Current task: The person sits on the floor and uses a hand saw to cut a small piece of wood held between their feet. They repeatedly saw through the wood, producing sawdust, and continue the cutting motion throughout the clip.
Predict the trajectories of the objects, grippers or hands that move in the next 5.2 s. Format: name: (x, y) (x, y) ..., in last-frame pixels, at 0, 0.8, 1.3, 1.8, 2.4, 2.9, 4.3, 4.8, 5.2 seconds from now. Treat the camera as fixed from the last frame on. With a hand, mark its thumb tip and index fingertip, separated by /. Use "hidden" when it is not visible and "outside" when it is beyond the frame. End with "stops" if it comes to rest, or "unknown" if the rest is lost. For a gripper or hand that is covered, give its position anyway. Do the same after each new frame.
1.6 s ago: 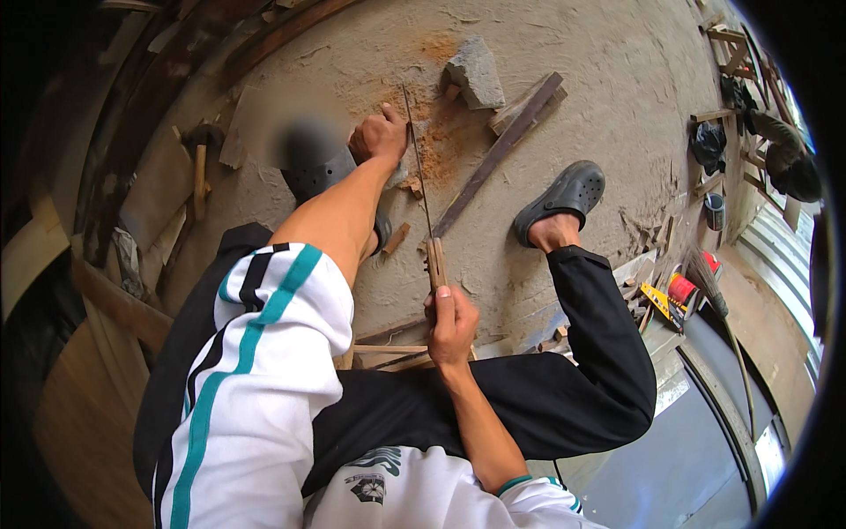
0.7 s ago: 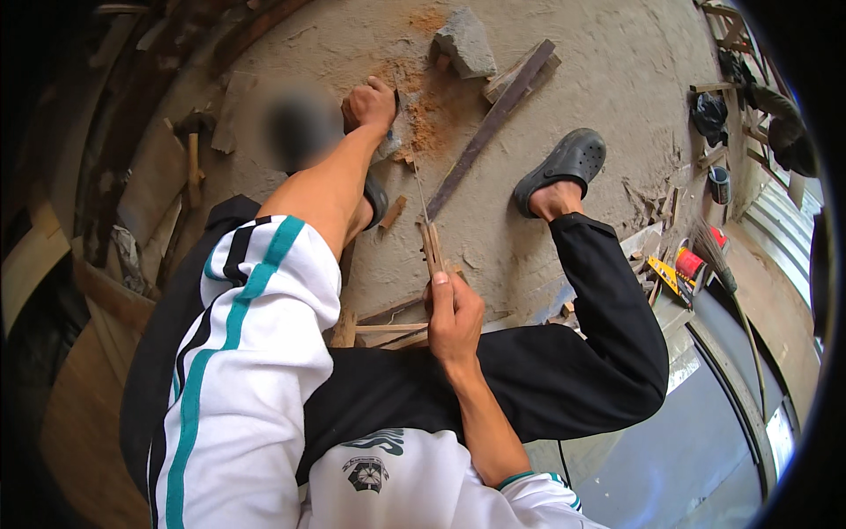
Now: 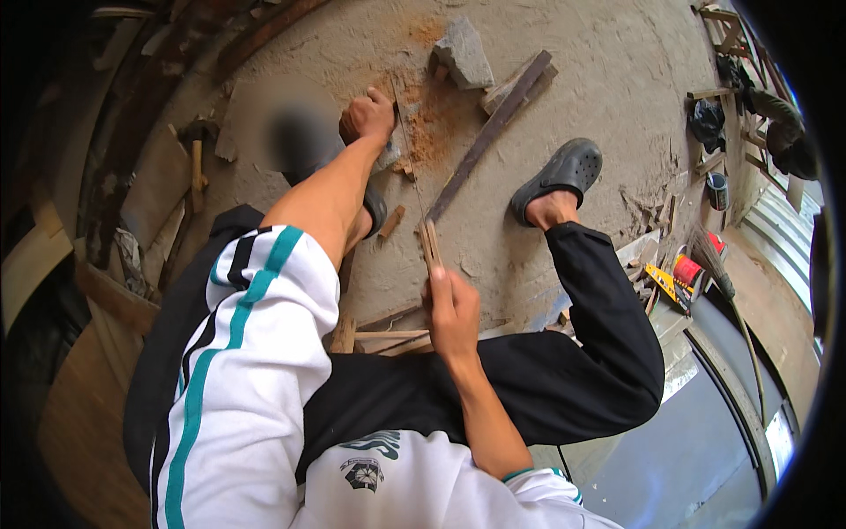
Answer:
hand saw with wooden handle: (422, 205) (424, 204) (415, 146) (416, 142) (412, 151) (417, 195) (426, 191) (415, 150) (422, 170)
left hand: (372, 88)/(369, 111) (378, 88)/(378, 111) (381, 87)/(381, 109) (383, 89)/(385, 110) (398, 95)/(386, 116) (375, 90)/(372, 115) (379, 91)/(379, 114) (382, 93)/(377, 115) (376, 96)/(373, 116)
right hand: (437, 257)/(427, 285) (438, 249)/(431, 273) (435, 212)/(426, 241) (434, 195)/(421, 222) (415, 203)/(406, 221) (431, 248)/(421, 272) (444, 247)/(436, 270) (434, 221)/(432, 247) (437, 237)/(434, 261)

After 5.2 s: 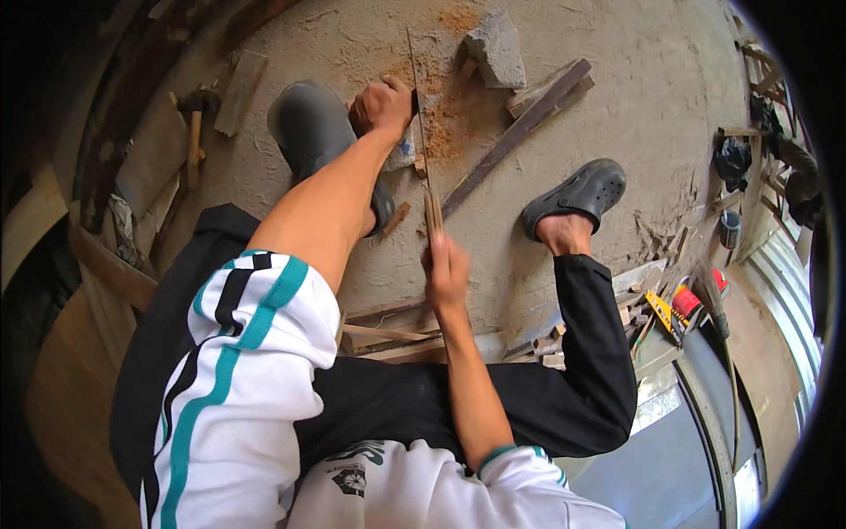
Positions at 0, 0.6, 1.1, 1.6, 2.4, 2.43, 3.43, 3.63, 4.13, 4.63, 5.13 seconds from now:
hand saw with wooden handle: (427, 169) (424, 172) (430, 219) (427, 218) (426, 237) (423, 226) (425, 132) (432, 235) (426, 195) (423, 145) (429, 138)
left hand: (385, 80)/(380, 101) (388, 77)/(387, 97) (380, 75)/(378, 89) (378, 72)/(374, 80) (374, 74)/(370, 80) (374, 74)/(370, 80) (387, 77)/(382, 80) (380, 81)/(374, 81) (379, 78)/(374, 77) stops
right hand: (436, 245)/(430, 269) (439, 238)/(428, 261) (440, 278)/(432, 302) (439, 277)/(430, 300) (434, 299)/(429, 320) (434, 288)/(429, 310) (440, 208)/(431, 237) (444, 300)/(436, 319) (442, 260)/(434, 284) (441, 222)/(433, 251) (440, 206)/(431, 235)

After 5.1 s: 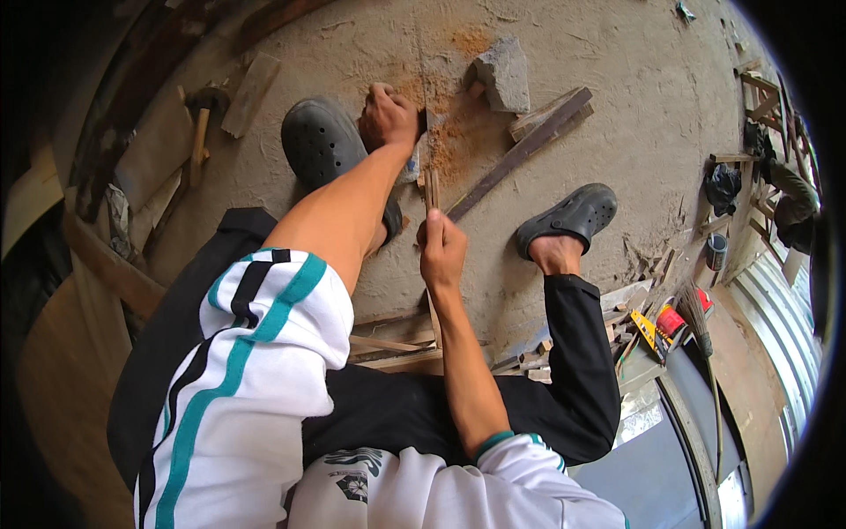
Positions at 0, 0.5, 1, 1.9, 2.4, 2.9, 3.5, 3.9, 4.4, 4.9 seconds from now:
hand saw with wooden handle: (430, 156) (423, 175) (422, 225) (425, 222) (430, 247) (428, 224) (435, 161) (433, 159) (433, 207) (432, 258)
right hand: (437, 222)/(427, 249) (433, 249)/(424, 273) (435, 291)/(427, 315) (437, 287)/(427, 306) (442, 311)/(432, 330) (435, 283)/(428, 305) (445, 239)/(431, 267) (447, 231)/(433, 259) (444, 280)/(433, 306) (444, 323)/(432, 343)

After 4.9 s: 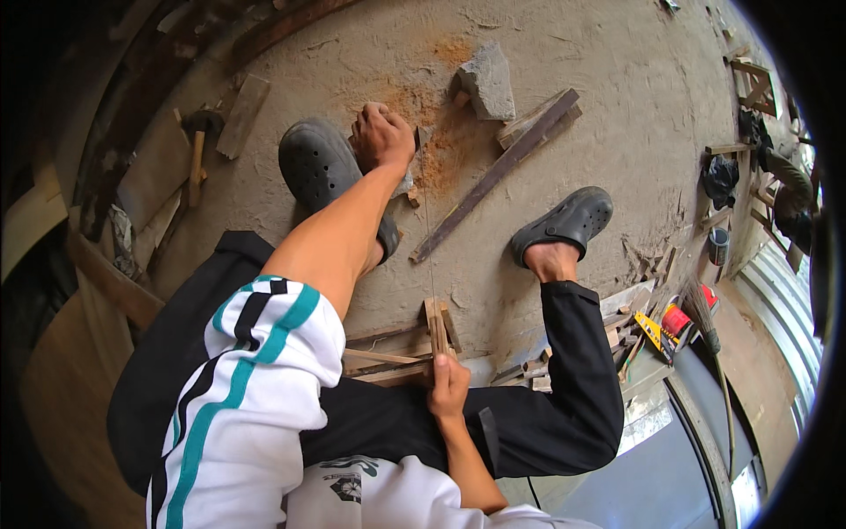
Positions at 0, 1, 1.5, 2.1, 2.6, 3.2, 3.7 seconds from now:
hand saw with wooden handle: (431, 271) (432, 164) (433, 165) (438, 261) (481, 239) (550, 360) (559, 395)
small dark piece of wood: (416, 139) (423, 138) (424, 142) (412, 139) (412, 143) (395, 167) (438, 280)
left hand: (389, 116)/(383, 112) (390, 115)/(384, 111) (387, 110)/(385, 111) (383, 110)/(380, 113) (387, 103)/(384, 113) (421, 128)/(401, 126) (440, 180)/(473, 243)
right hand: (442, 336)/(432, 355) (437, 234)/(429, 261) (442, 233)/(430, 258) (452, 319)/(439, 345) (485, 309)/(470, 321) (544, 402)/(523, 406) (536, 441)/(521, 425)

